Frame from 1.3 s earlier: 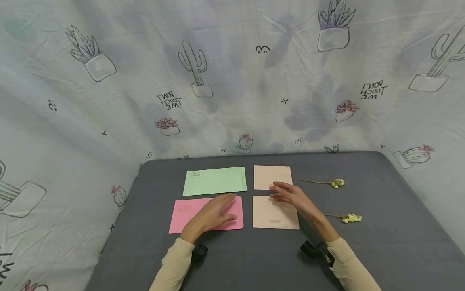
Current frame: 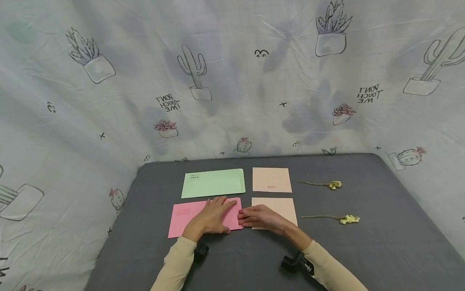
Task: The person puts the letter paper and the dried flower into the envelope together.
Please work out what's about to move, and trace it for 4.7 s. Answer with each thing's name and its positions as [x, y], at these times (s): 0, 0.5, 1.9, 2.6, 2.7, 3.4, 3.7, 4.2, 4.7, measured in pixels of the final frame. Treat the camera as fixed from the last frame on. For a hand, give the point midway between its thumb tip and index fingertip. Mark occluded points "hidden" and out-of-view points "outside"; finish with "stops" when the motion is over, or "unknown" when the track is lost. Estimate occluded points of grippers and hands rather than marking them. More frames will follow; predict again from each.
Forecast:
peach letter paper: [274, 213] [274, 213] [274, 213] [273, 211] [271, 212] [264, 210] [260, 211] stops
right hand: [238, 215] [236, 218] [286, 204] [289, 199] [288, 200] [281, 198] [276, 201] stops

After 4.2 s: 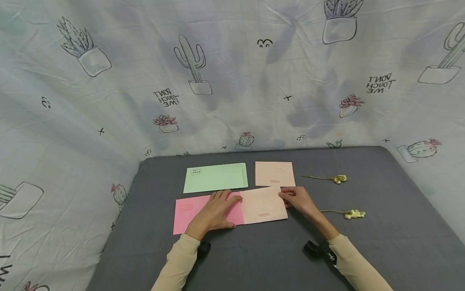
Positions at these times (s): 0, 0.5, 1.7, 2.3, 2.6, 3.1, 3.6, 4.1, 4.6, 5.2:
peach letter paper: [262, 205] [263, 205] [255, 206] [251, 205] [249, 206] [249, 205] [249, 205] [249, 206] [247, 206] hidden
right hand: [278, 193] [278, 194] [272, 196] [268, 200] [266, 201] [262, 200] [256, 200] [251, 202] [246, 203] [245, 200]

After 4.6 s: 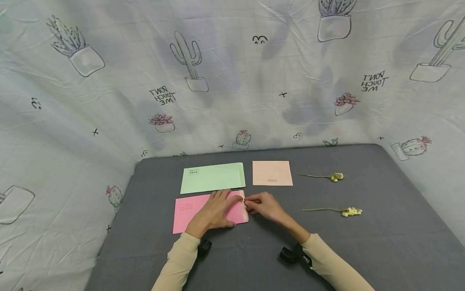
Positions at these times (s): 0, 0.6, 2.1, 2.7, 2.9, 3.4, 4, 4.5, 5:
yellow dried flower: [347, 212] [347, 212] [347, 212] [346, 211] [337, 209] [323, 203] [301, 200] [284, 200] [275, 199]
right hand: [243, 203] [242, 200] [347, 205] [349, 213] [343, 212] [329, 204] [308, 202] [289, 201] [280, 201]

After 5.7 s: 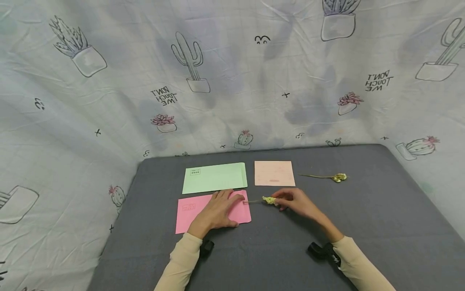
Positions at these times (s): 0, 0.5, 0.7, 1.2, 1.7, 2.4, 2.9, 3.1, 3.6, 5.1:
yellow dried flower: [267, 200] [262, 201] [260, 202] [253, 203] [250, 204] [247, 203] [247, 204] [245, 204] hidden hidden
right hand: [273, 202] [267, 201] [266, 202] [259, 203] [253, 202] [250, 200] [245, 202] [244, 201] [241, 202] [248, 198]

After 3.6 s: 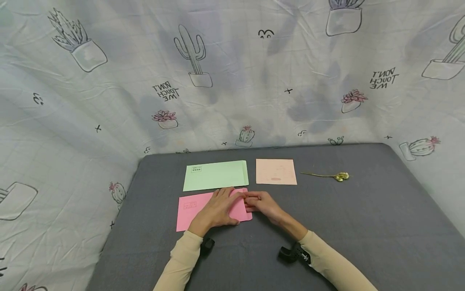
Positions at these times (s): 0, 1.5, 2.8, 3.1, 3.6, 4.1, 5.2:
left hand: [239, 210] [240, 212] [239, 175] stops
right hand: [242, 199] [249, 196] [243, 170] [242, 172] [244, 170] [268, 161] [287, 163]

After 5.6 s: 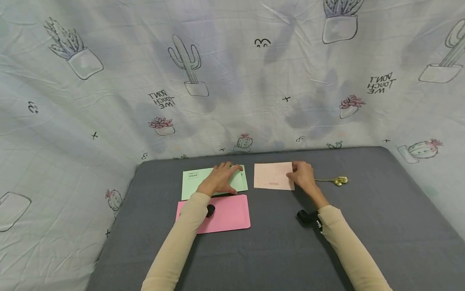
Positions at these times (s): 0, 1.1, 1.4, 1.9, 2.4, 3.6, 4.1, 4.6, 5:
peach letter paper: [274, 176] [263, 177] [261, 179] [259, 178] [255, 178] [247, 178] stops
right hand: [288, 168] [279, 172] [276, 173] [276, 170] [271, 170] [259, 174] [254, 176] [250, 178] [249, 179]

